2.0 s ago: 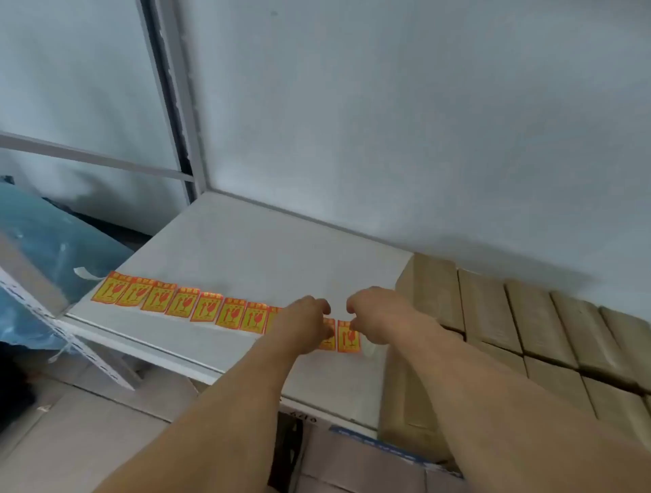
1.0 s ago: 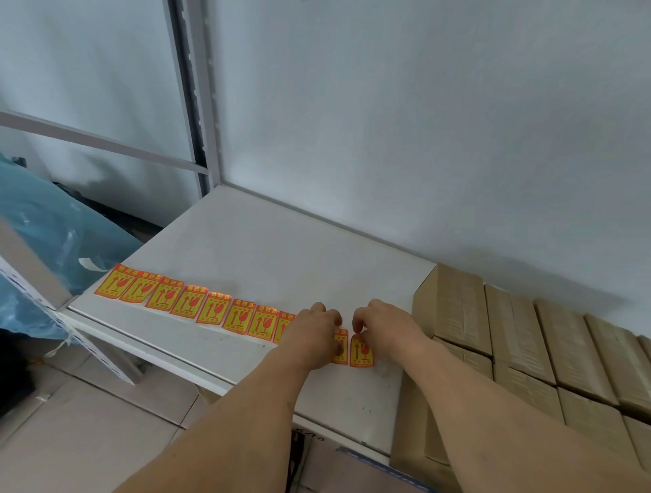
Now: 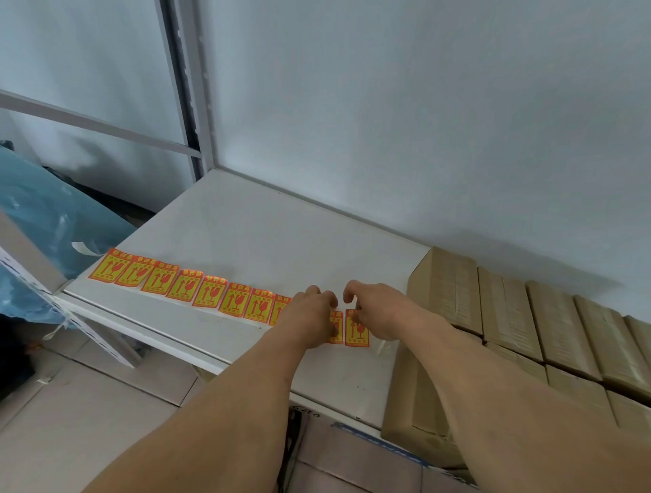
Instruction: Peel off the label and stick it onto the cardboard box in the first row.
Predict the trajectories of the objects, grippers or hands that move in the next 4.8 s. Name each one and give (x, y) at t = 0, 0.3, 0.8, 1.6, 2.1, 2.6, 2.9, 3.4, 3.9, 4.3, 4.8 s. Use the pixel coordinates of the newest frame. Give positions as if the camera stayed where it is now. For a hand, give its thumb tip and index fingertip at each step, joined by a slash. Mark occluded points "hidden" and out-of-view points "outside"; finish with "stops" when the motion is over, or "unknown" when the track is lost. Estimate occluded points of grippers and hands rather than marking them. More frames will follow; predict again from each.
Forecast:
yellow and red fragile label: (356, 329) (362, 318) (438, 300) (462, 265) (458, 266) stops
left hand: (337, 324)/(336, 296) (337, 322)/(336, 297) (409, 278)/(402, 266) (458, 291)/(437, 265) (461, 291)/(438, 263) (461, 292)/(437, 263) (461, 291)/(438, 264) (460, 291)/(437, 264) (456, 290)/(435, 263) (454, 290)/(433, 264) (414, 286)/(406, 270)
right hand: (351, 311)/(345, 300) (359, 299)/(356, 299) (439, 286)/(436, 289) (464, 254)/(459, 249) (457, 256)/(452, 251) (454, 258)/(449, 251) (456, 257)/(463, 247) (453, 272)/(458, 253) (446, 268)/(445, 247) (454, 273)/(460, 255) (452, 267)/(445, 256)

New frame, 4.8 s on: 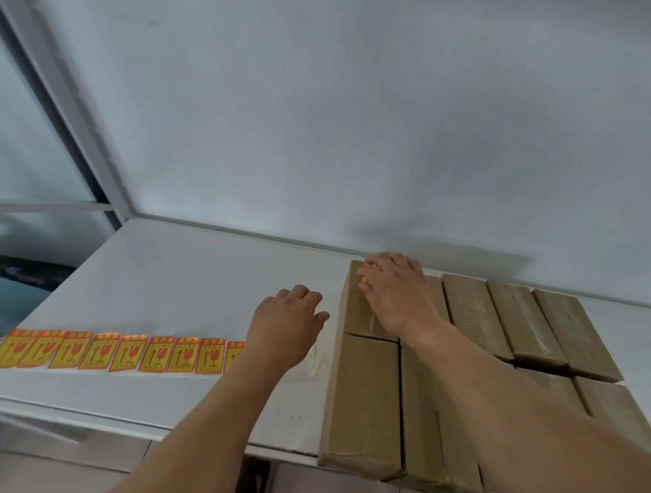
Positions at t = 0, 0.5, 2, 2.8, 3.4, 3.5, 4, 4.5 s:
yellow and red fragile label: hidden (261, 358) (267, 348) (433, 316) (427, 284) (424, 284) stops
left hand: (328, 306)/(322, 290) (258, 336)/(255, 315) (247, 365)/(249, 333) (392, 313)/(391, 296) (424, 331)/(415, 317) stops
right hand: (362, 279)/(357, 269) (282, 327)/(286, 323) (286, 338)/(283, 330) (433, 305)/(436, 304) (428, 278)/(432, 270) (425, 279)/(429, 271) (422, 281)/(425, 271) (423, 279)/(426, 265)

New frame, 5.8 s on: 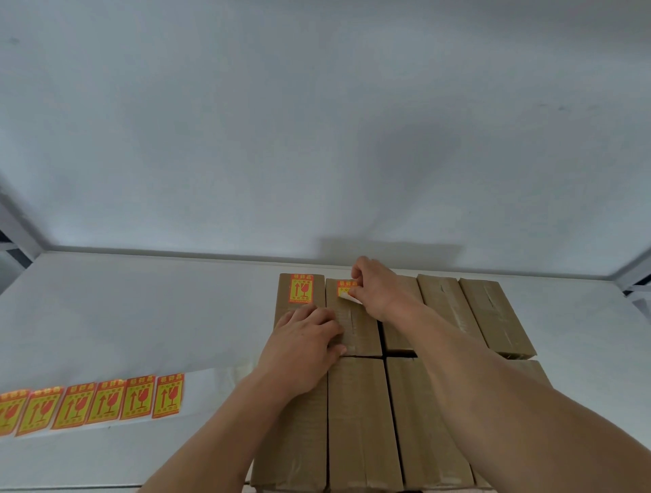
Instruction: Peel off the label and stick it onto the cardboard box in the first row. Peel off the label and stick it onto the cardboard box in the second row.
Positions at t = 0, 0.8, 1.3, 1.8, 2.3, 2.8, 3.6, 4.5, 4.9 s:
left hand: (348, 339)/(346, 323) (348, 340)/(346, 326) (346, 340)/(344, 325) (346, 341)/(344, 325) (322, 342)/(319, 332) (160, 377)/(151, 375) (144, 404)/(149, 371) stops
right hand: (350, 287)/(353, 278) (341, 298)/(343, 280) (336, 300)/(337, 280) (351, 303)/(354, 279) (341, 298)/(338, 282) (204, 348)/(206, 341) (177, 384)/(181, 371) (178, 379)/(180, 369) (181, 378)/(179, 372)

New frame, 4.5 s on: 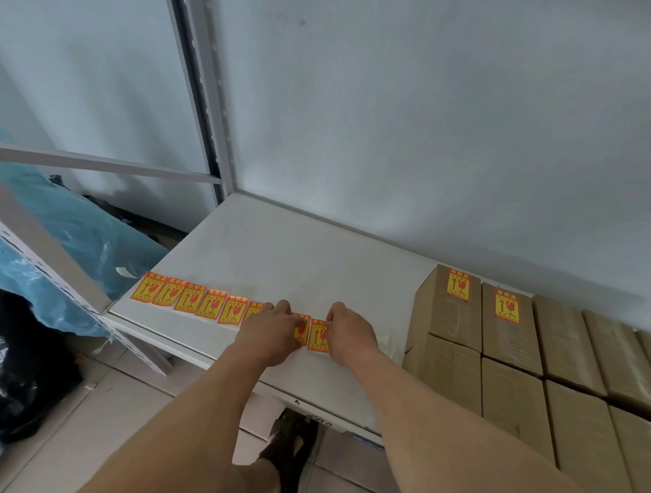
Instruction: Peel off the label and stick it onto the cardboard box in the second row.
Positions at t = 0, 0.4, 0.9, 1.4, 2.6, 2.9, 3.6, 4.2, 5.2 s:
yellow and red fragile label: (319, 336) (321, 337) (356, 330) (522, 339) (571, 320) (571, 312) (561, 316) (561, 320) (562, 322)
left hand: (306, 338)/(309, 314) (306, 338)/(307, 314) (313, 334)/(314, 314) (481, 325)/(475, 312) (584, 368)/(563, 343) stops
right hand: (331, 325)/(332, 318) (335, 326)/(333, 320) (369, 315)/(363, 316) (531, 319)/(526, 328) (574, 305)/(570, 305) (579, 300)/(574, 302) (562, 309)/(562, 307) (561, 322)/(560, 300) (564, 327)/(562, 305)

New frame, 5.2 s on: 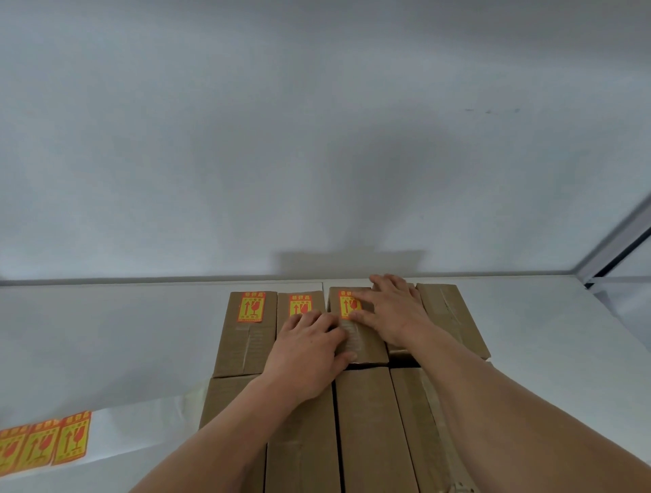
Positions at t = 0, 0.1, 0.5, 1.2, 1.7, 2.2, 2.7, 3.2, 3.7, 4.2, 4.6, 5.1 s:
left hand: (356, 349)/(349, 330) (353, 349)/(346, 330) (216, 375)/(208, 376) (8, 463)/(4, 453) (39, 450)/(51, 420) (49, 448)/(57, 412) stops
right hand: (349, 310)/(352, 287) (347, 308)/(348, 285) (275, 324)/(276, 316) (56, 427)/(71, 409) (80, 419)/(91, 408) (86, 410)/(98, 398) (85, 415)/(94, 406) (83, 414)/(86, 405) (80, 420)/(76, 407) (72, 426)/(69, 414) (79, 415)/(73, 404) (83, 410)/(86, 413)

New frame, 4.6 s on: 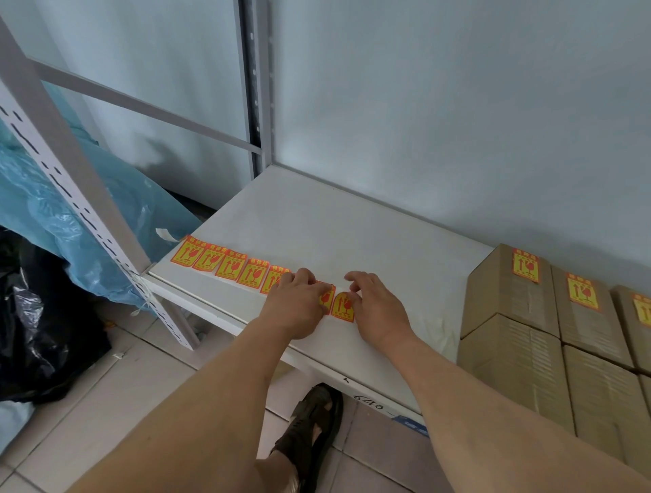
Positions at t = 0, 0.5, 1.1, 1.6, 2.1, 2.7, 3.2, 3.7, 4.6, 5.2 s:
yellow and red fragile label: (344, 307) (345, 307) (362, 295) (451, 339) outside outside outside outside stops
left hand: (329, 301)/(331, 277) (330, 302)/(332, 278) (328, 303)/(333, 281) (414, 318)/(403, 292) (646, 346)/(627, 313) outside outside outside outside outside
right hand: (354, 289)/(346, 278) (357, 287)/(354, 291) (383, 289)/(378, 291) (455, 311)/(455, 315) outside outside outside outside outside outside

